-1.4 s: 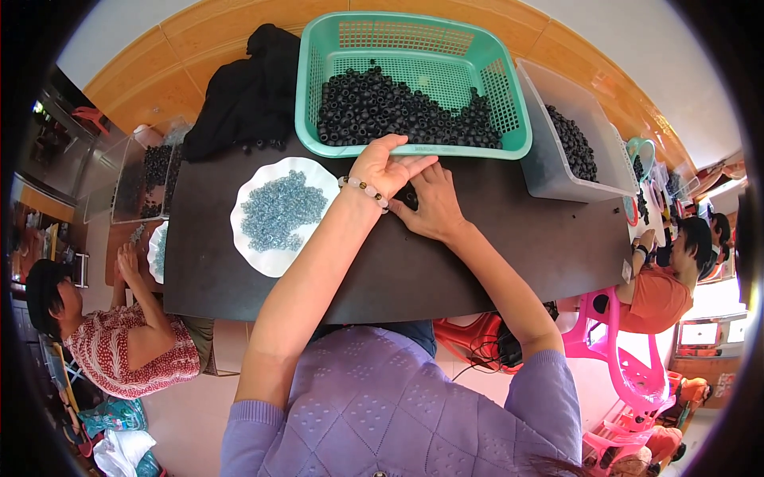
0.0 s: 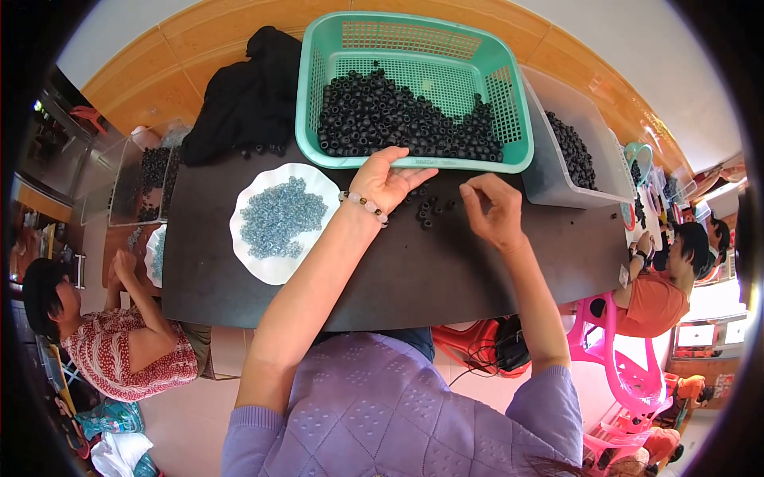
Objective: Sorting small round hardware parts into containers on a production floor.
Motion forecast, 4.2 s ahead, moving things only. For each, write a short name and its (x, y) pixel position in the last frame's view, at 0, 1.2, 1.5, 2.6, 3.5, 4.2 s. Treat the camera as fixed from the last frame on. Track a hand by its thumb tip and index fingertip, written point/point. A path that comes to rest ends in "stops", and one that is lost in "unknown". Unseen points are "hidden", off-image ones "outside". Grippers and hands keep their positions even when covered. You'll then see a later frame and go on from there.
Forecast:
right hand: (470, 184)/(471, 184) (461, 127)/(461, 116) (463, 108)/(461, 108) (464, 123)/(463, 118) (423, 126)/(414, 114) (414, 127)/(417, 114)

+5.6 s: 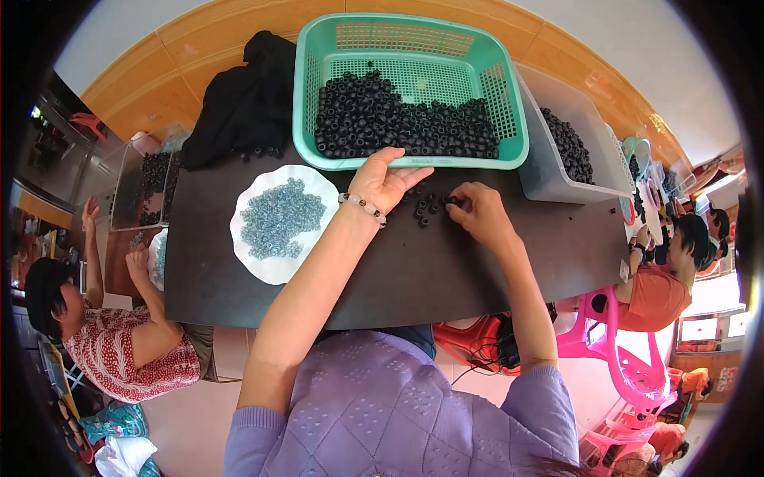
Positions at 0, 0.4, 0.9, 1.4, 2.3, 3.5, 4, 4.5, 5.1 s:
few black ring beads: hidden hidden hidden hidden hidden (420, 109) (427, 89) (416, 100) (418, 98)
right hand: (455, 206)/(459, 198) (451, 198)/(451, 180) (471, 195)/(454, 177) (474, 186)/(471, 182) (431, 128)/(422, 114) (419, 114)/(425, 113) (432, 72)/(423, 78) (407, 105)/(408, 99) (408, 98)/(410, 93)

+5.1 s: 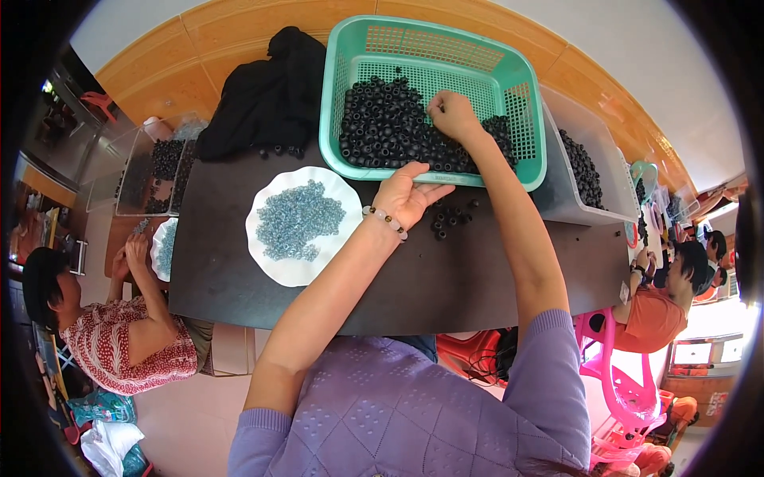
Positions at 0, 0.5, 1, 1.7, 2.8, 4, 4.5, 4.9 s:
few black ring beads: (439, 110) (438, 102) (425, 98) hidden (476, 214) hidden hidden hidden
right hand: (430, 109)/(432, 105) (434, 87)/(431, 90) (414, 100)/(420, 96) (395, 61)/(403, 72) (473, 224)/(474, 217) (476, 236)/(470, 213) (504, 213)/(497, 209) (492, 143)/(492, 139)

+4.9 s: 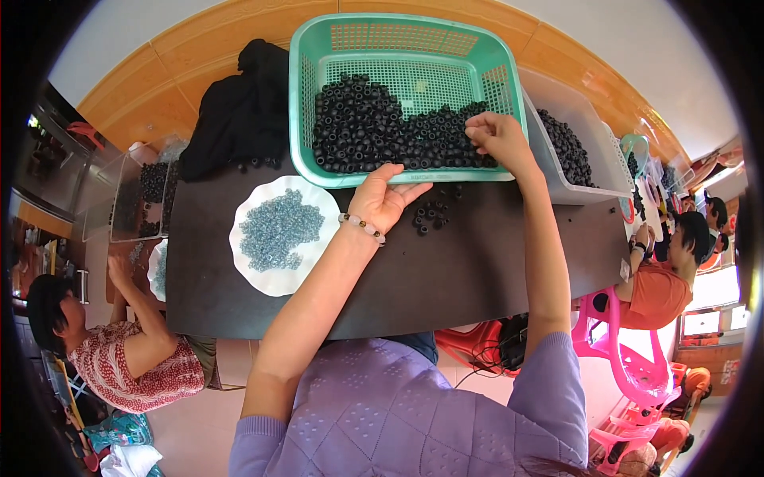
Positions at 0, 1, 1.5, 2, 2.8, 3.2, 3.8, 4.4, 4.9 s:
right hand: (470, 131)/(469, 127) (432, 130)/(426, 124) (417, 109)/(410, 96) (338, 139)/(330, 114) (387, 103)/(371, 95) (358, 127)/(344, 122) (338, 132)/(335, 121) (388, 119)/(376, 113) (370, 100)/(368, 92)

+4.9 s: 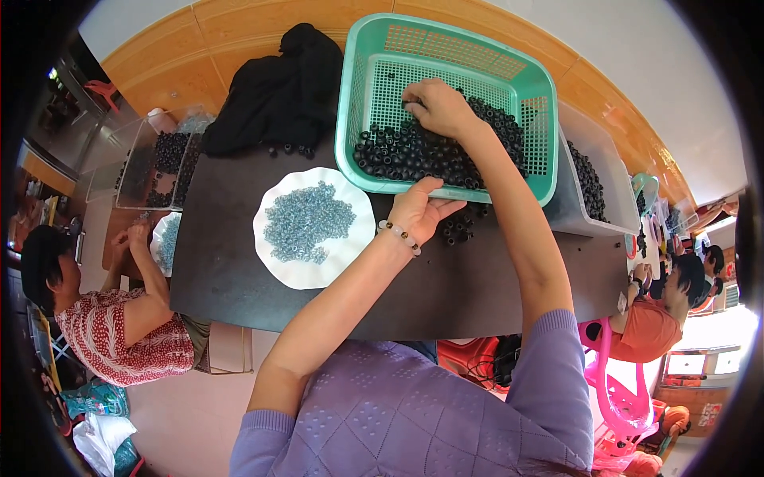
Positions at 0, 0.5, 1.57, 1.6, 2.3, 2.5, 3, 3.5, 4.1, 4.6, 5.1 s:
right hand: (412, 106)/(410, 97) (389, 81)/(394, 77) (467, 134)/(466, 127) (463, 127)/(461, 119) (443, 115)/(440, 113) (435, 117)/(436, 115) (434, 120)/(436, 116) (483, 223)/(485, 215) (480, 247)/(480, 223) (511, 191)/(509, 186) (511, 134)/(511, 128)

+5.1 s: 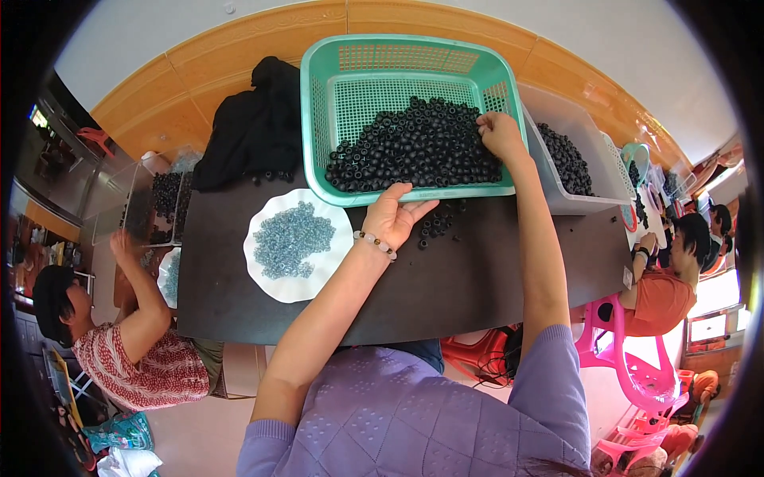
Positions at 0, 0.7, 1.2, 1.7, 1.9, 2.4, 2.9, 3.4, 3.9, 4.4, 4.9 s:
small black ring bead: hidden hidden hidden hidden hidden hidden hidden hidden (386, 240) (389, 241) (398, 256)
few black ring beads: hidden (448, 104) hidden hidden hidden (451, 109) (413, 256) hidden hidden hidden hidden
left hand: (409, 185)/(408, 187) (409, 186)/(408, 188) (409, 184)/(408, 186) (408, 176)/(409, 176) (407, 175)/(408, 176) (406, 164)/(406, 165) (400, 147)/(404, 156) (385, 240)/(393, 231) (360, 291)/(370, 284) (373, 288)/(383, 280) (374, 271)/(383, 265)
right hand: (480, 127)/(479, 121) (446, 108)/(446, 102) (443, 114)/(446, 107) (444, 124)/(444, 119) (443, 124)/(443, 120) (451, 116)/(454, 114) (421, 260)/(422, 252) (426, 254)/(420, 245) (430, 258)/(426, 249) (396, 244)/(390, 230) (403, 256)/(393, 251)

